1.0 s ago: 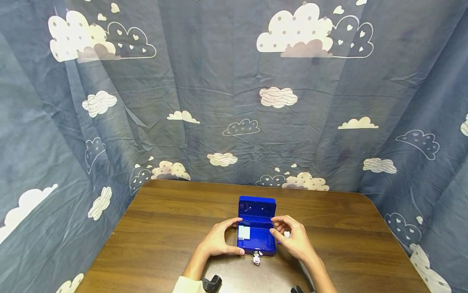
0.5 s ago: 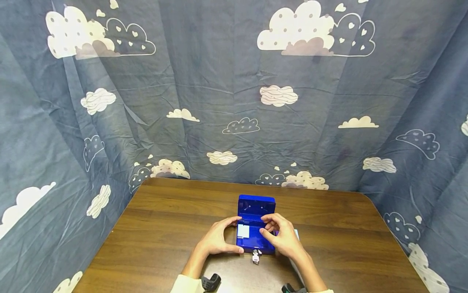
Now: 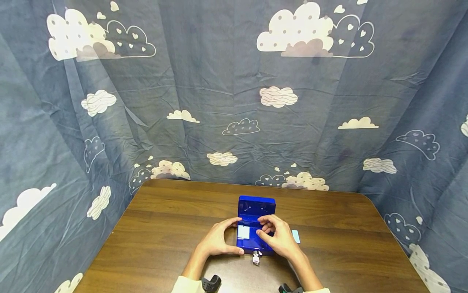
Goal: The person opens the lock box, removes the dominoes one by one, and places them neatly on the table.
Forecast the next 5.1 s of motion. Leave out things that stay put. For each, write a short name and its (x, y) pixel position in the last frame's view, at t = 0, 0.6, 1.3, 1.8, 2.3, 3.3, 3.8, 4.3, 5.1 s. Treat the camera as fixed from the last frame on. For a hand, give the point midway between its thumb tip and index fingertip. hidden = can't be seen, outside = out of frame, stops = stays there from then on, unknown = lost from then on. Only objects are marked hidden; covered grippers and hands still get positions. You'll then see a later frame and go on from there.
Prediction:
right hand: (264, 225) (259, 226) (255, 228) (253, 231) (253, 233) (254, 234) (255, 233) (257, 234) (262, 233)

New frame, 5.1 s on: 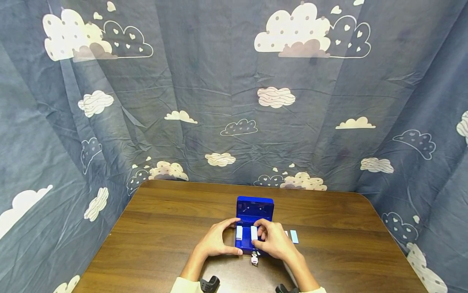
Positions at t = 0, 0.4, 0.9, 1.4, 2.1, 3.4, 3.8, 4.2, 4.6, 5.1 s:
light blue domino: (254, 233) (258, 233) (262, 232) (267, 233) (275, 232) (290, 234) (296, 234) (301, 235) (304, 236) (308, 237)
right hand: (260, 233) (264, 233) (268, 232) (274, 233) (281, 231) (296, 234) (301, 235) (305, 235) (308, 236) (312, 236)

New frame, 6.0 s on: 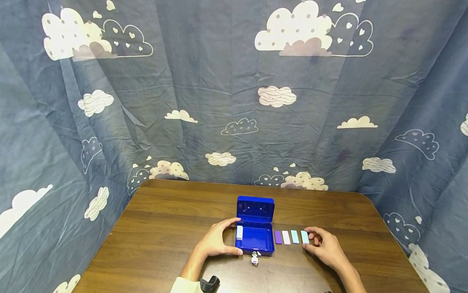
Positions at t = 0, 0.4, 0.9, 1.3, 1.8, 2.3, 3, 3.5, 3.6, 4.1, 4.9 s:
right hand: (309, 236) (308, 236) (309, 236) (309, 236) (311, 235) (306, 231) (292, 228) (284, 227) (283, 226) (275, 225) (266, 224)

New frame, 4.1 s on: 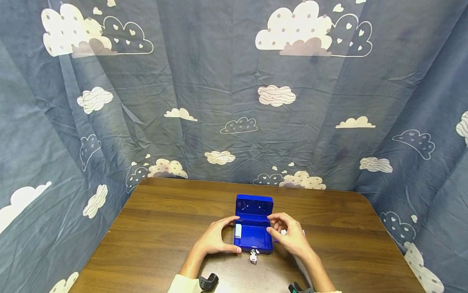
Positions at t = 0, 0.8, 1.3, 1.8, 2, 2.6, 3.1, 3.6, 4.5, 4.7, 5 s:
right hand: (274, 223) (265, 222) (260, 224) (255, 224) (254, 224) (249, 228) (246, 229) (245, 231) (246, 232) stops

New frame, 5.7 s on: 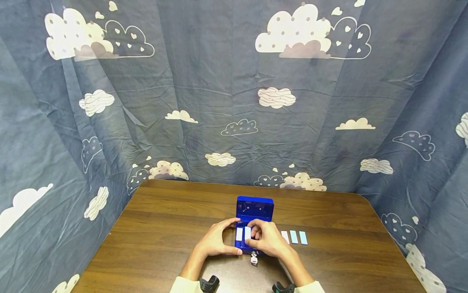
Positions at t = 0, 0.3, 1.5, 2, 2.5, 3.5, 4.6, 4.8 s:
light blue domino: (248, 233) (250, 232) (261, 231) (268, 231) (275, 231) (285, 233) (298, 236) (300, 238)
right hand: (253, 233) (256, 233) (267, 231) (273, 231) (280, 231) (290, 233) (302, 236) (304, 237)

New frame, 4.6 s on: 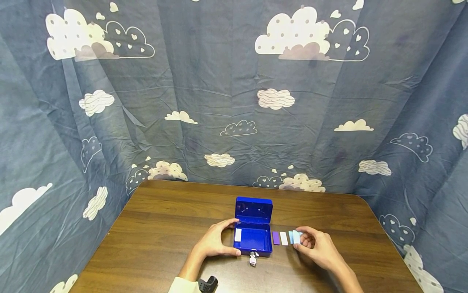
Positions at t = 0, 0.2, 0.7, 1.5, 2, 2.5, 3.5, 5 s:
light blue domino: (297, 237) (299, 238) (304, 239) (307, 239) (309, 239) (311, 239) (311, 238) hidden
right hand: (300, 237) (303, 238) (307, 239) (312, 238) (313, 238) (315, 238) (315, 237) (301, 227)

